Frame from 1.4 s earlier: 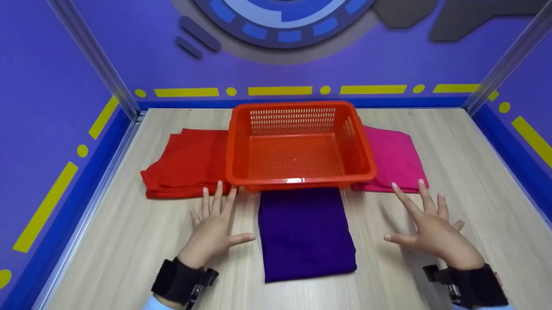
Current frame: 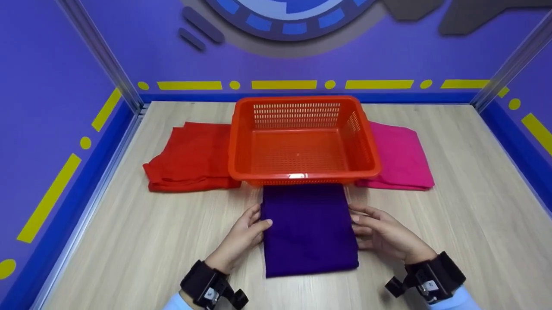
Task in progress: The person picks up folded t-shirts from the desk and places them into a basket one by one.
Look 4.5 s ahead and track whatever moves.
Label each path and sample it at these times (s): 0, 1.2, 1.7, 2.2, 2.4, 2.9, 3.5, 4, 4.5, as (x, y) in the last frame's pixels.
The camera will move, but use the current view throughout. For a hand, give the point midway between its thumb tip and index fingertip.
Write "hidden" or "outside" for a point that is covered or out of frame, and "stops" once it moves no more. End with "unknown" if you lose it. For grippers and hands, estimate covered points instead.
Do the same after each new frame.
folded purple t-shirt: (309, 229) (308, 231) (311, 233) (317, 232) (319, 229) (321, 208) (315, 169) (305, 141) (302, 132)
left hand: (269, 214) (278, 216) (278, 216) (282, 214) (282, 210) (281, 192) (269, 163) (265, 141) (267, 132)
right hand: (354, 215) (330, 224) (332, 224) (341, 218) (344, 213) (353, 195) (351, 161) (340, 133) (333, 127)

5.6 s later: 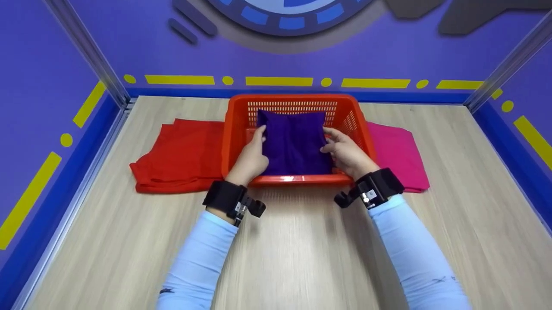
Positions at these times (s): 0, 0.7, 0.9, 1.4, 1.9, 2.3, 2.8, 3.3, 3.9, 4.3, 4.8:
left hand: (266, 144) (268, 151) (270, 150) (267, 138) (267, 137) (263, 134) (229, 138) (193, 162) (195, 167) (196, 173) (204, 180)
right hand: (323, 142) (321, 145) (320, 146) (321, 144) (357, 130) (366, 134) stops

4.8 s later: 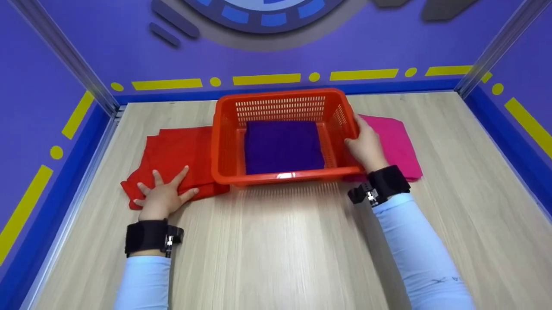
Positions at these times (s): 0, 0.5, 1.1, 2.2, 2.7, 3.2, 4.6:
folded red t-shirt: (179, 164) (178, 168) hidden (186, 187) (185, 195) (188, 212) (231, 268)

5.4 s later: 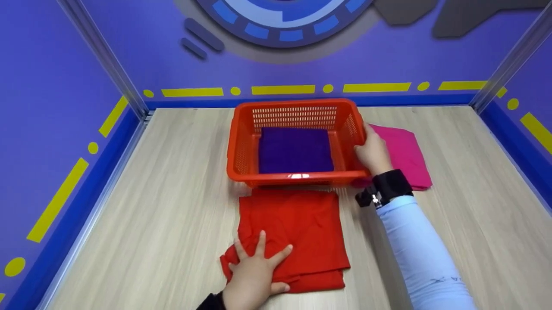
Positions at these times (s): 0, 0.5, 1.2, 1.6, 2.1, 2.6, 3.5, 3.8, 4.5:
folded red t-shirt: (291, 241) (295, 239) (293, 238) (293, 239) (295, 239) (299, 238) (304, 238) (309, 229) (304, 163)
left hand: (294, 269) (290, 261) (244, 238) (244, 236) (263, 232) (269, 234) (270, 226) (270, 219) (261, 157)
right hand: (364, 136) (364, 136) (369, 183) (359, 223) (337, 231) (328, 239) (344, 232) (352, 224) (347, 159)

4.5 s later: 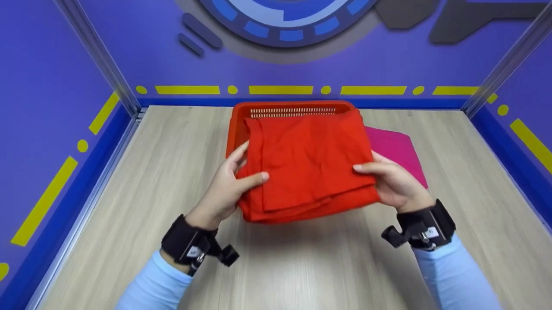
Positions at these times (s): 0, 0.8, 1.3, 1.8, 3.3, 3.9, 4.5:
folded red t-shirt: (308, 166) (296, 148) stops
left hand: (264, 159) (260, 141) (268, 143) (271, 148) (235, 148) stops
right hand: (350, 162) (332, 137) (328, 140) (330, 136) (330, 146) (364, 126) (375, 165)

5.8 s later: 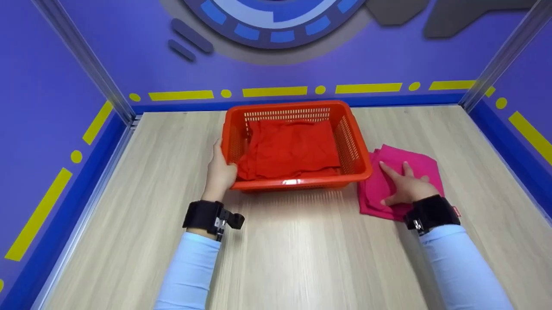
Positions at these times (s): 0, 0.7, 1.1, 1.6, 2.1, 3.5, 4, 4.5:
folded pink t-shirt: (400, 182) (402, 216) (392, 229) (367, 238) (330, 240) (298, 234) stops
left hand: (229, 153) (229, 153) (229, 154) (229, 153) (229, 153) (230, 153) (231, 150) (242, 202)
right hand: (383, 186) (385, 219) (375, 234) (349, 241) (315, 246) (283, 241) (283, 241) (289, 243)

